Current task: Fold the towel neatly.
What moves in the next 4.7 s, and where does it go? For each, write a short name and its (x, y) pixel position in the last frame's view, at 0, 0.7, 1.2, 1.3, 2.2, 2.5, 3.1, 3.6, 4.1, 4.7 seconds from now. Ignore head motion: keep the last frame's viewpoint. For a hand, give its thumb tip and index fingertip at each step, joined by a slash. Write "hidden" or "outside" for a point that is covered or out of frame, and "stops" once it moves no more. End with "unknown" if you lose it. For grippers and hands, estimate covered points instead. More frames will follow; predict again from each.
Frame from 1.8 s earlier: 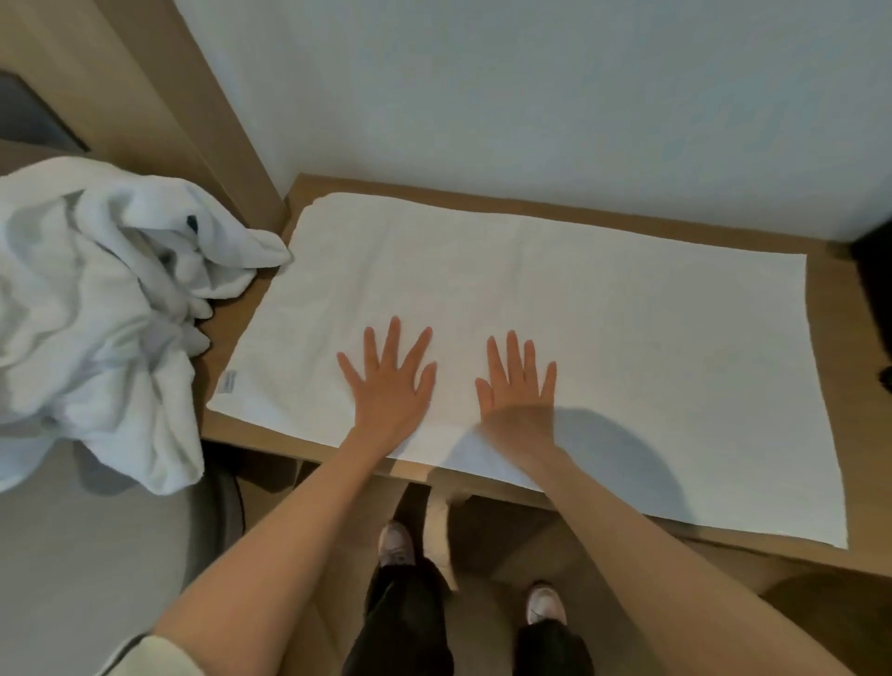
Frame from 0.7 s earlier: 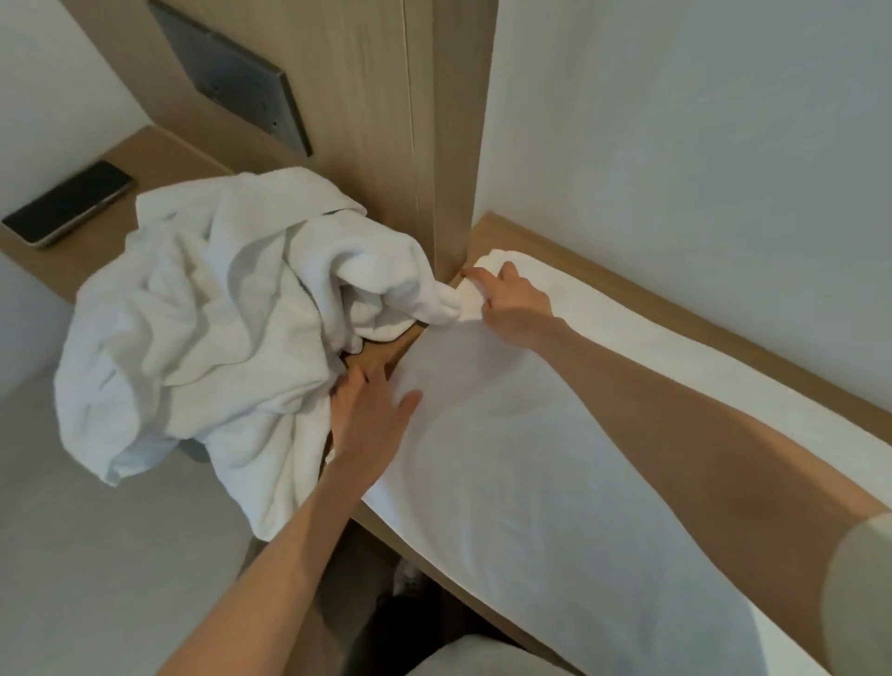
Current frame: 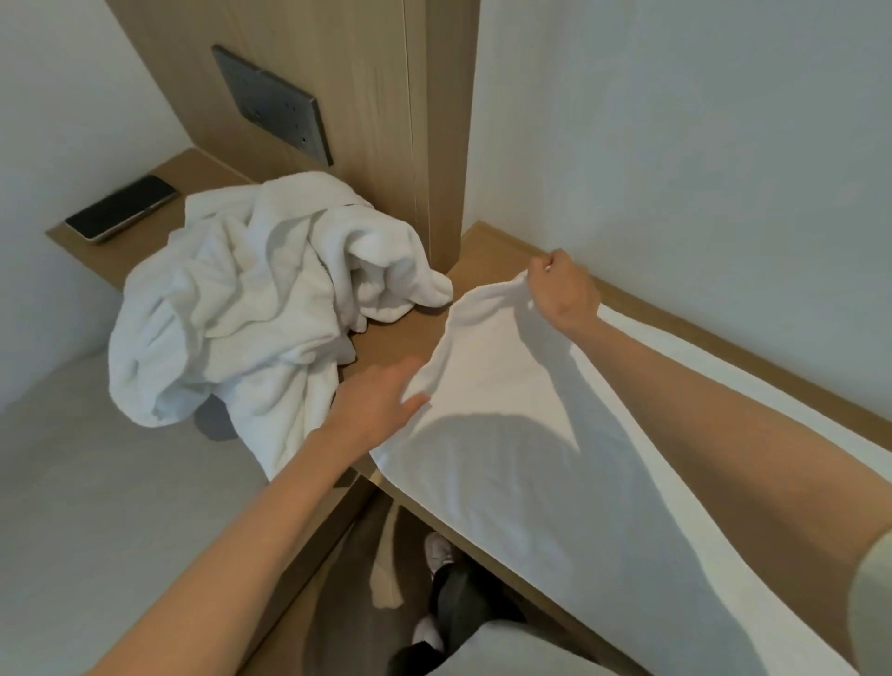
white hand towel: (613, 502) (737, 567) (846, 606) (858, 609) (835, 603) (753, 560) (891, 623) (737, 558) stops
left hand: (429, 388)/(423, 357) (689, 554)/(691, 545) outside outside outside outside/(778, 667) outside outside outside outside
right hand: (544, 259)/(544, 266) (798, 376)/(821, 339) outside outside outside outside/(887, 524) outside outside outside outside

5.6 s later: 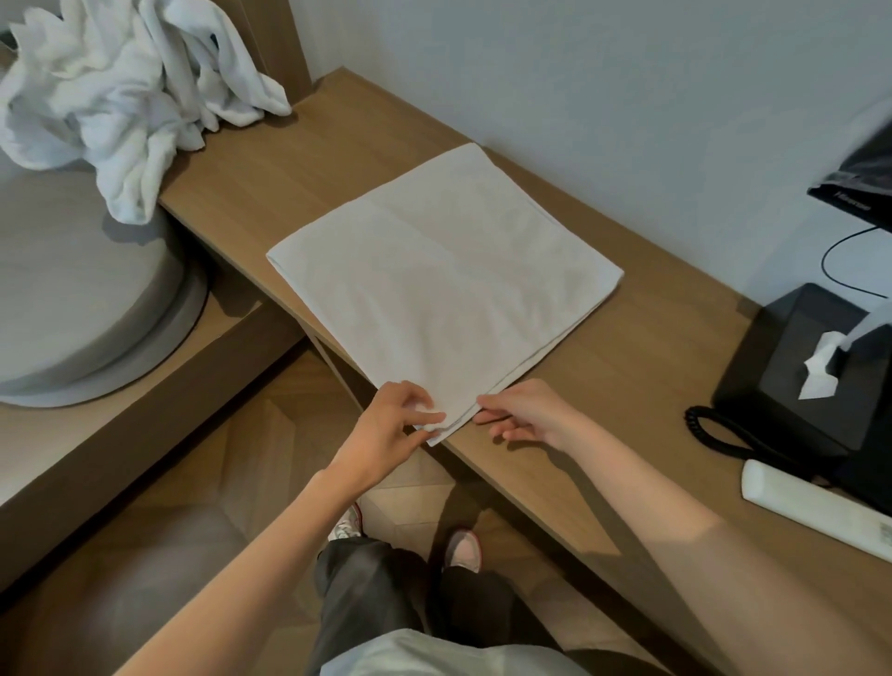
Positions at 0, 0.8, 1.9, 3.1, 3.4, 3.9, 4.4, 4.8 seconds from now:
white hand towel: (443, 283) (442, 283) (422, 264) (261, 114) outside (222, 385) (344, 286) (403, 286)
left hand: (437, 430)/(448, 417) (437, 463)/(435, 426) (353, 369)/(358, 352) outside outside (127, 100)/(161, 102) (320, 86)/(334, 94) (385, 133)/(391, 137)
right hand: (477, 402)/(478, 409) (457, 417)/(451, 422) (598, 268)/(587, 278) outside/(749, 25) unknown

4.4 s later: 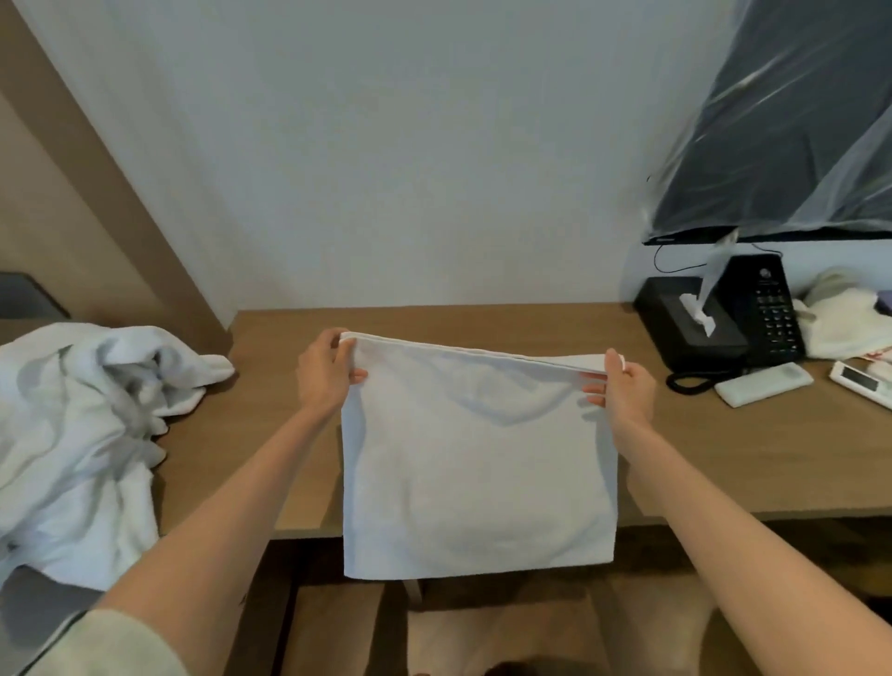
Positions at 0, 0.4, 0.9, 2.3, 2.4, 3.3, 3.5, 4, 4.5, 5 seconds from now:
white hand towel: (478, 460) (471, 435) (469, 431) (473, 425) (473, 425) (471, 431) (472, 428) (462, 361) (475, 390) (475, 441)
left hand: (348, 337)/(351, 336) (362, 339)/(362, 339) (366, 342)/(362, 344) (462, 410)/(450, 386) (453, 418)/(441, 394) (363, 430)/(361, 441) (363, 428)/(364, 447) (316, 356)/(325, 352) (348, 367)/(341, 348) (361, 412)/(372, 405)
right hand: (613, 351)/(602, 371) (570, 337)/(565, 349) (542, 329)/(535, 340) (492, 402)/(492, 373) (501, 404)/(495, 380) (569, 415)/(568, 417) (568, 401)/(568, 412) (596, 319)/(588, 315) (592, 335)/(591, 313) (575, 386)/(571, 381)

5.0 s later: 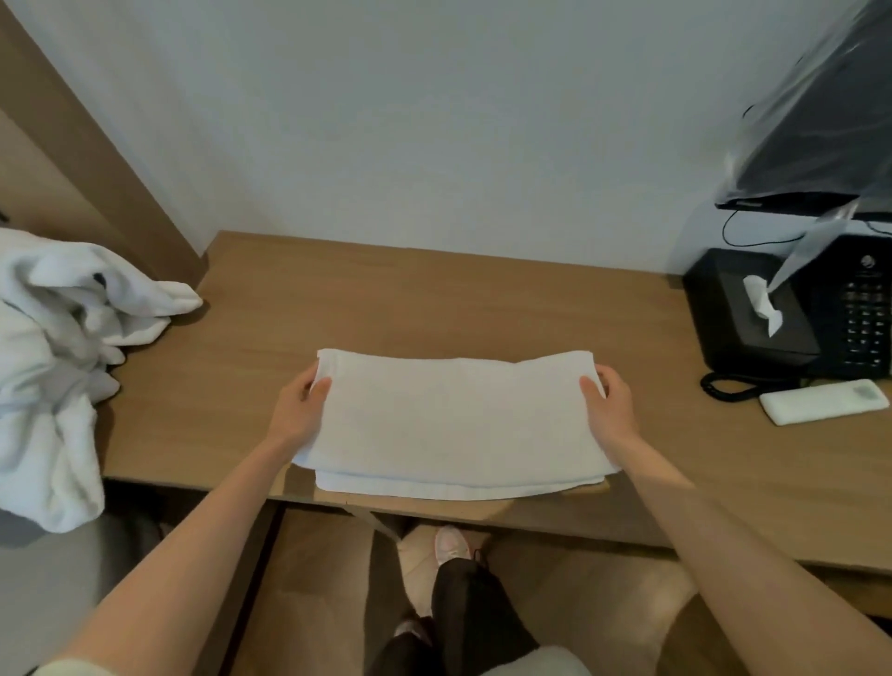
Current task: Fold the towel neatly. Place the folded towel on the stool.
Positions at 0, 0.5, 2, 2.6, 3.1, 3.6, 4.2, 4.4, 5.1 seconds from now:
white hand towel: (457, 422) (462, 406) (468, 414) (469, 415) (469, 415) (469, 415) (468, 416) (459, 413) (359, 531)
left hand: (326, 374)/(342, 367) (340, 365)/(354, 364) (338, 425)/(330, 431) (454, 397)/(456, 358) (404, 384)/(398, 352) (355, 391)/(334, 366) (361, 389)/(341, 400) (347, 386)/(328, 391) (197, 534)/(159, 538)
right hand: (586, 376)/(584, 368) (583, 369)/(590, 360) (593, 423)/(601, 421) (483, 402)/(478, 365) (522, 391)/(531, 357) (571, 396)/(611, 379) (572, 393)/(593, 399) (566, 383)/(590, 382) (480, 446)/(505, 425)

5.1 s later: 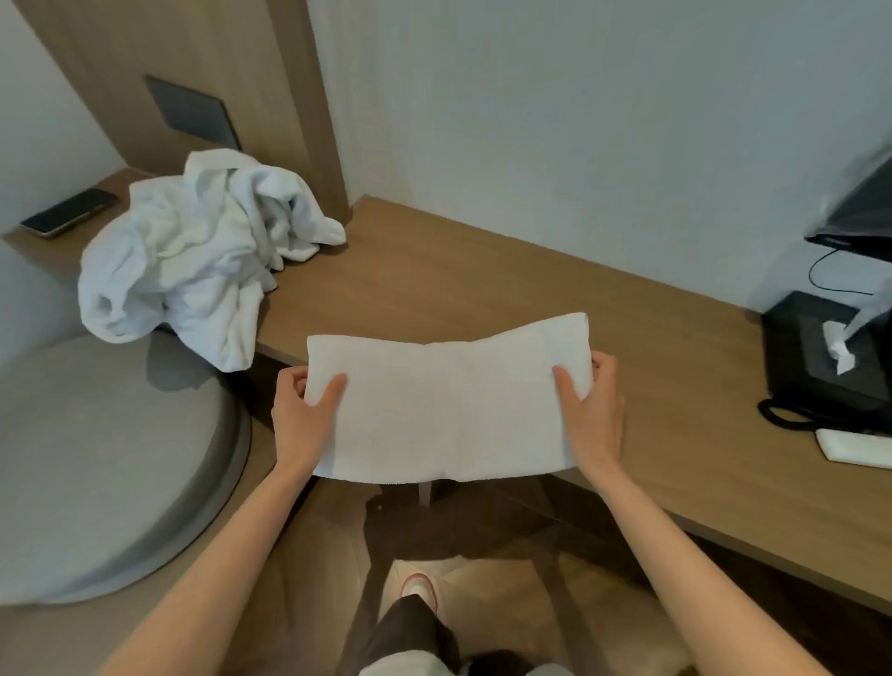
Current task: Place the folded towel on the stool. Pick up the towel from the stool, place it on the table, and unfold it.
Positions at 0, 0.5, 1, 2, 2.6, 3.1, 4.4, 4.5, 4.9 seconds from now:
white hand towel: (449, 408) (370, 618) outside outside outside outside outside stops
left hand: (342, 373)/(314, 370) (205, 645)/(166, 648) outside outside outside outside outside outside outside
right hand: (558, 366)/(580, 358) (470, 513)/(489, 485) outside outside outside outside outside outside outside

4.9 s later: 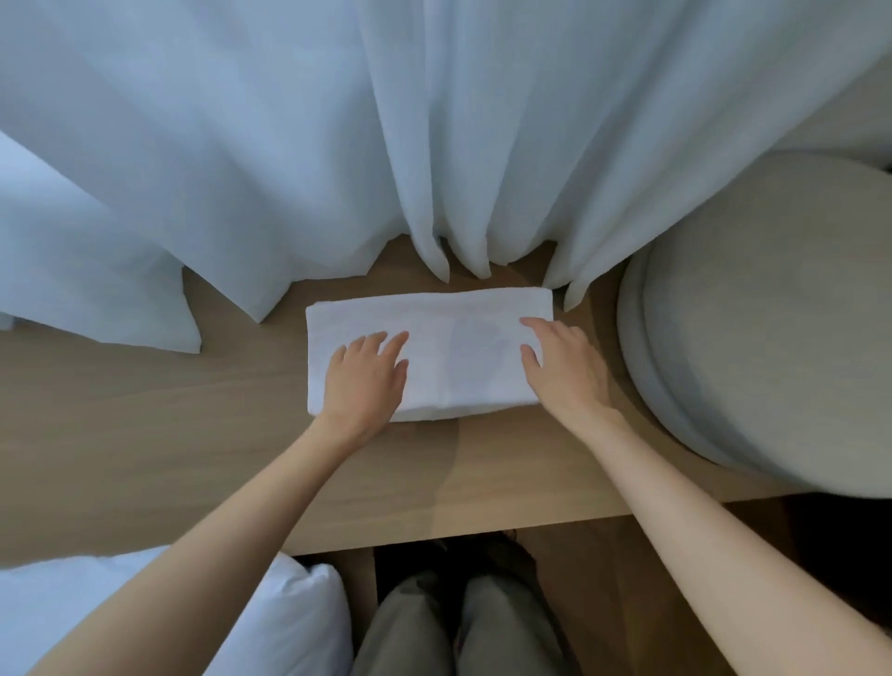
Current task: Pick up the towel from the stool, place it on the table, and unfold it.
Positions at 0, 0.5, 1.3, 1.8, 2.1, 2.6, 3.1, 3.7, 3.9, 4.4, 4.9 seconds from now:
left hand: (402, 354)/(401, 322) (832, 537)/(827, 465) unknown
right hand: (528, 341)/(525, 312) outside unknown

